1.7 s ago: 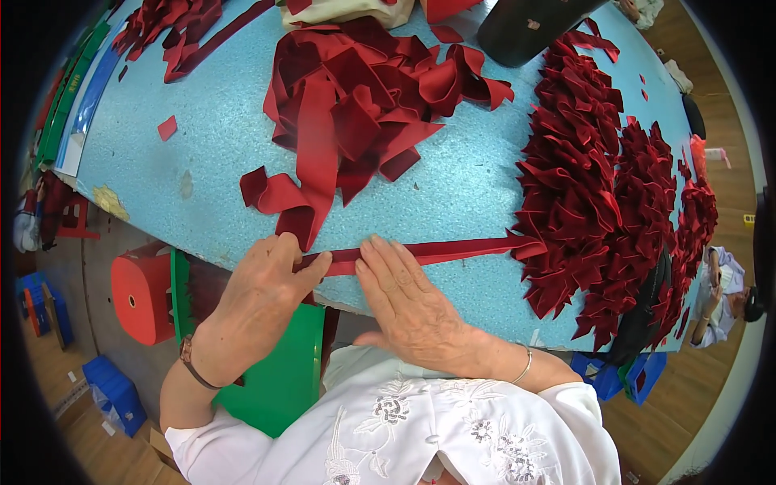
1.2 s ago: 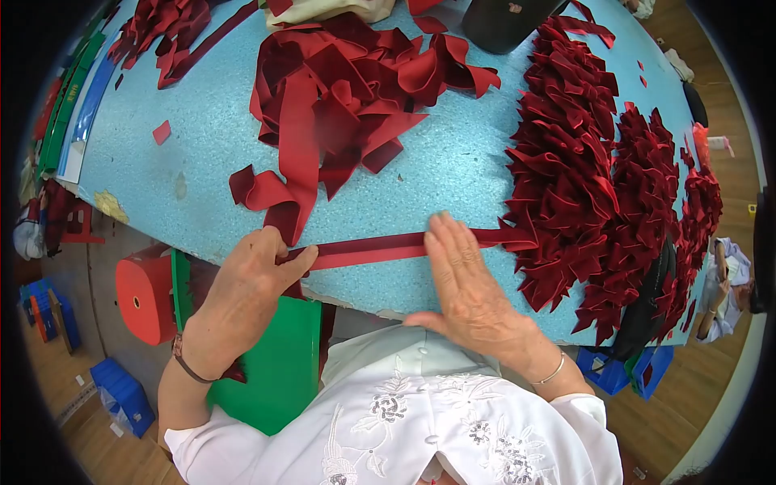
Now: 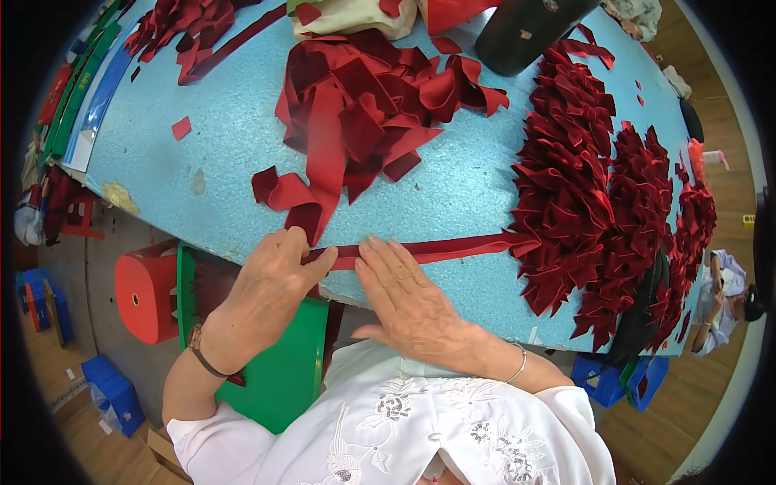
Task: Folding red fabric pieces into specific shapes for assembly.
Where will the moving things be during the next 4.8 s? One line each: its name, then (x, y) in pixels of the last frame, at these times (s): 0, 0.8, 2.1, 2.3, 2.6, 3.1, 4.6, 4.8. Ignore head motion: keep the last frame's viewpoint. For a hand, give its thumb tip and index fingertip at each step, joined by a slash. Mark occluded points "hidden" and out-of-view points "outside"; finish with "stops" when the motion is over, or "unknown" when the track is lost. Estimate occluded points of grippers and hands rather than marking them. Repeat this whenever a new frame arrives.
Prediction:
red velvet ribbon strip: (415, 252) (394, 255) (363, 331) (371, 327) (387, 326) (387, 319) (413, 258) (415, 251)
left hand: (298, 278)/(330, 249) (291, 273)/(327, 248) (299, 335)/(320, 297) (331, 323)/(336, 275) (349, 324)/(359, 295) (367, 317)/(370, 286) (422, 272)/(383, 245) (422, 267)/(388, 236)
right hand: (365, 335)/(366, 264) (454, 304)/(482, 242) (361, 326)/(361, 319) (382, 320)/(384, 317) (401, 319)/(405, 318) (418, 317)/(415, 309) (444, 289)/(444, 262) (446, 295)/(443, 251)

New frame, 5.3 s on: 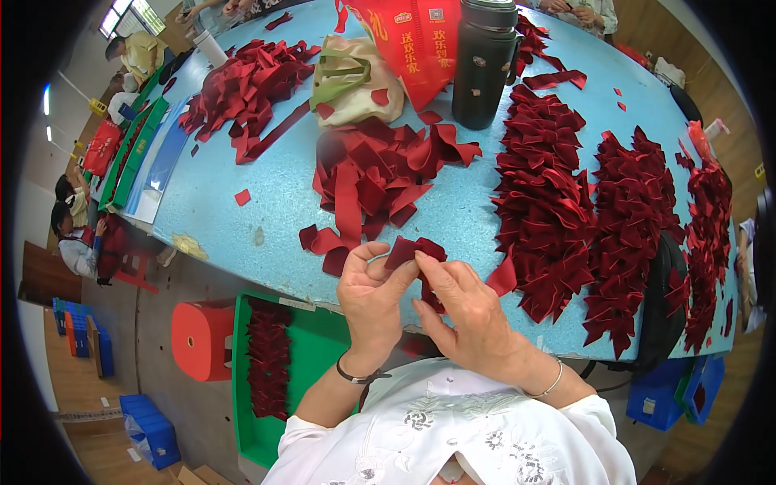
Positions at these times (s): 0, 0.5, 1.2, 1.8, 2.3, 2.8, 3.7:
red velvet ribbon strip: (418, 252) (437, 257) (440, 264) (452, 271) (453, 282) (450, 285) (451, 271)
left hand: (412, 264)/(385, 245) (419, 255)/(401, 238) (420, 250)/(410, 235) (427, 252)/(417, 236) (434, 254)/(422, 236) (432, 254)/(423, 232) (428, 256)/(422, 239)
right hand: (431, 297)/(427, 251) (435, 301)/(437, 286) (432, 301)/(434, 288) (447, 307)/(432, 298) (442, 318)/(434, 304) (439, 314)/(440, 300) (441, 295)/(435, 288)

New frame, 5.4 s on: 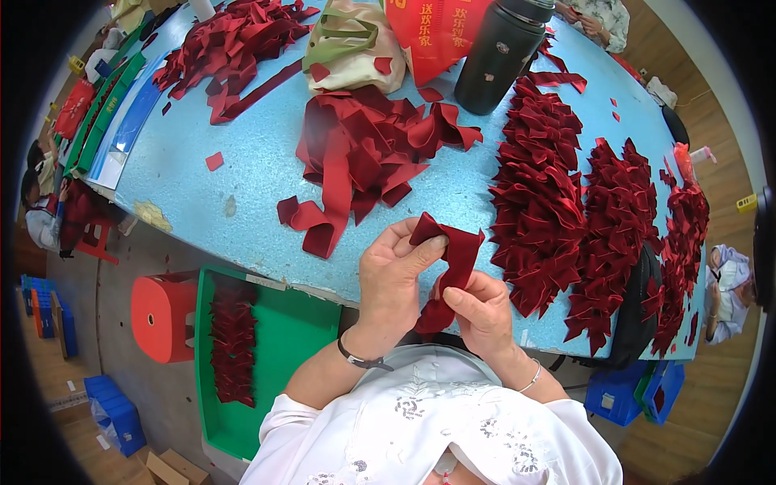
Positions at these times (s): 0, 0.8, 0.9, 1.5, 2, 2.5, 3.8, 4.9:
red velvet ribbon strip: (458, 261) (448, 260) (448, 260) (446, 256) (443, 262) (452, 255) (472, 226) (471, 229)
left hand: (437, 240)/(425, 220) (431, 241)/(417, 221) (431, 241)/(418, 221) (429, 247)/(418, 228) (430, 266)/(416, 241) (442, 235)/(425, 210) (477, 199)/(450, 160) (478, 203)/(450, 163)
right hand: (451, 292)/(442, 292) (438, 295)/(432, 287) (434, 292)/(433, 285) (431, 277)/(424, 264) (435, 277)/(423, 259) (423, 297)/(421, 277) (440, 260)/(450, 255) (440, 270)/(441, 255)

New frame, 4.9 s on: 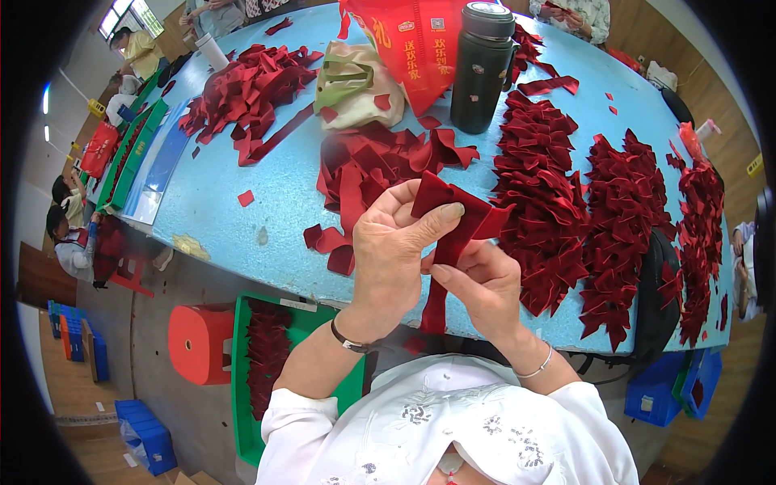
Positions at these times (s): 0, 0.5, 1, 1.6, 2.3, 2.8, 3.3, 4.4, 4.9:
red velvet ribbon strip: (458, 233) (465, 234) (403, 319) (387, 331) (386, 328) (386, 326) (386, 327) (395, 335) (397, 320)
left hand: (455, 208)/(434, 180) (452, 230)/(431, 197) (387, 337)/(381, 283) (351, 344)/(346, 290) (350, 344)/(344, 291) (356, 338)/(351, 286) (353, 337)/(346, 288) (359, 344)/(352, 301) (371, 326)/(353, 269)
right hand: (438, 272)/(438, 259) (425, 253)/(433, 225) (430, 311)/(439, 289) (442, 342)/(428, 306) (432, 322)/(420, 298) (432, 322)/(420, 296) (442, 315)/(427, 300) (471, 304)/(464, 304) (451, 305)/(453, 295)

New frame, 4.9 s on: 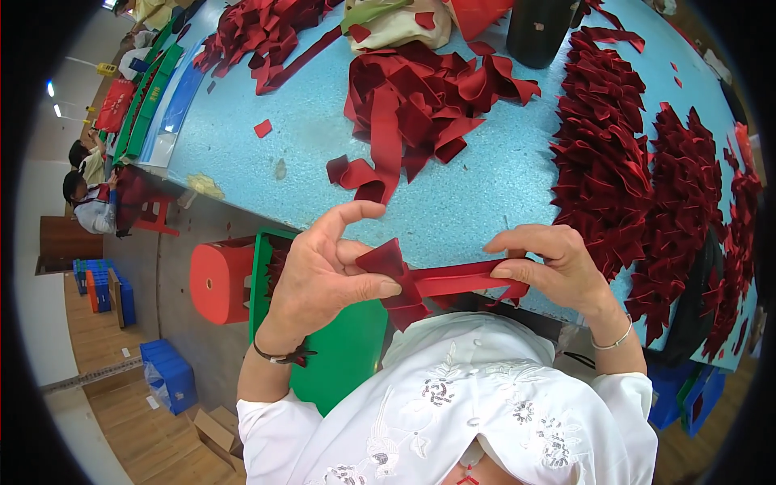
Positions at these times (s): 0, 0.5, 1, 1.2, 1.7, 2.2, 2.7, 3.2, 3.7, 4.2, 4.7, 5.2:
red velvet ribbon strip: (430, 281) (438, 259) (454, 233) (461, 228) (469, 215) (485, 211) (507, 237) (517, 237) (527, 236) (524, 240) (532, 235) (542, 232)
left hand: (399, 288)/(382, 213) (411, 273)/(376, 189) (434, 237)/(394, 185) (443, 225)/(399, 184) (457, 213)/(429, 189) (473, 211)/(448, 183) (504, 209)/(468, 175) (516, 218)/(485, 189) (510, 209)/(500, 191) (505, 201)/(501, 202) (513, 261)/(508, 244) (512, 279)/(518, 265)
right hand: (497, 269)/(500, 256) (512, 255)/(524, 246) (522, 262)/(537, 259) (510, 274)/(524, 277) (479, 277)/(494, 281) (482, 271)/(495, 276) (541, 242)/(556, 229) (530, 243)/(534, 228) (540, 232)/(536, 222) (537, 234)/(533, 232) (551, 217)/(547, 218) (562, 214)/(558, 212)

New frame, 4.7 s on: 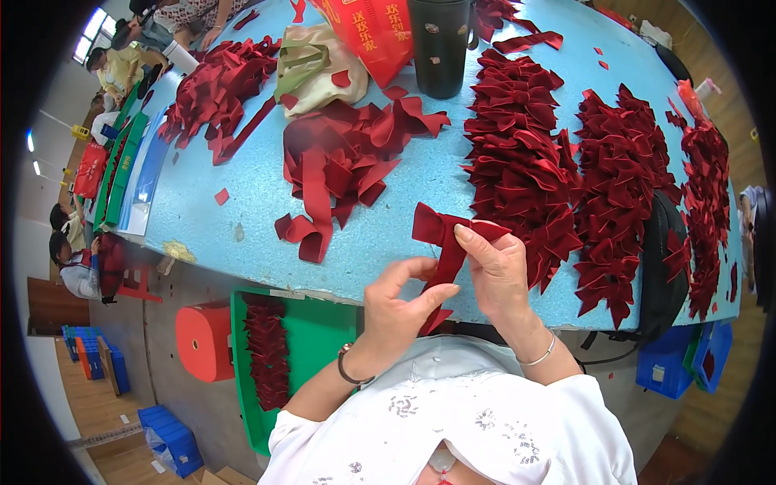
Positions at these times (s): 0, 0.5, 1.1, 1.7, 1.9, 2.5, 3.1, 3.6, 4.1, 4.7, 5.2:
red velvet ribbon strip: (450, 252) (459, 248) (454, 246) (456, 258) (454, 264) (433, 252) (443, 254) (451, 263) (458, 266) (461, 259) (456, 258)
left hand: (439, 280)/(432, 266) (442, 296)/(446, 282) (435, 296)/(430, 283) (437, 318)/(439, 301) (438, 332)/(444, 312) (428, 294)/(429, 279) (433, 283)/(438, 263) (423, 273)/(429, 246) (423, 278)/(432, 258) (448, 300)/(451, 280) (450, 303)/(453, 283)
right hand: (462, 233)/(459, 235) (471, 227)/(467, 226) (469, 229)/(474, 242) (462, 234)/(457, 234) (456, 241)/(452, 237) (442, 252)/(439, 248) (460, 259)/(451, 251) (466, 277)/(455, 256) (469, 292)/(466, 261) (466, 264)/(458, 249) (468, 254)/(456, 244)

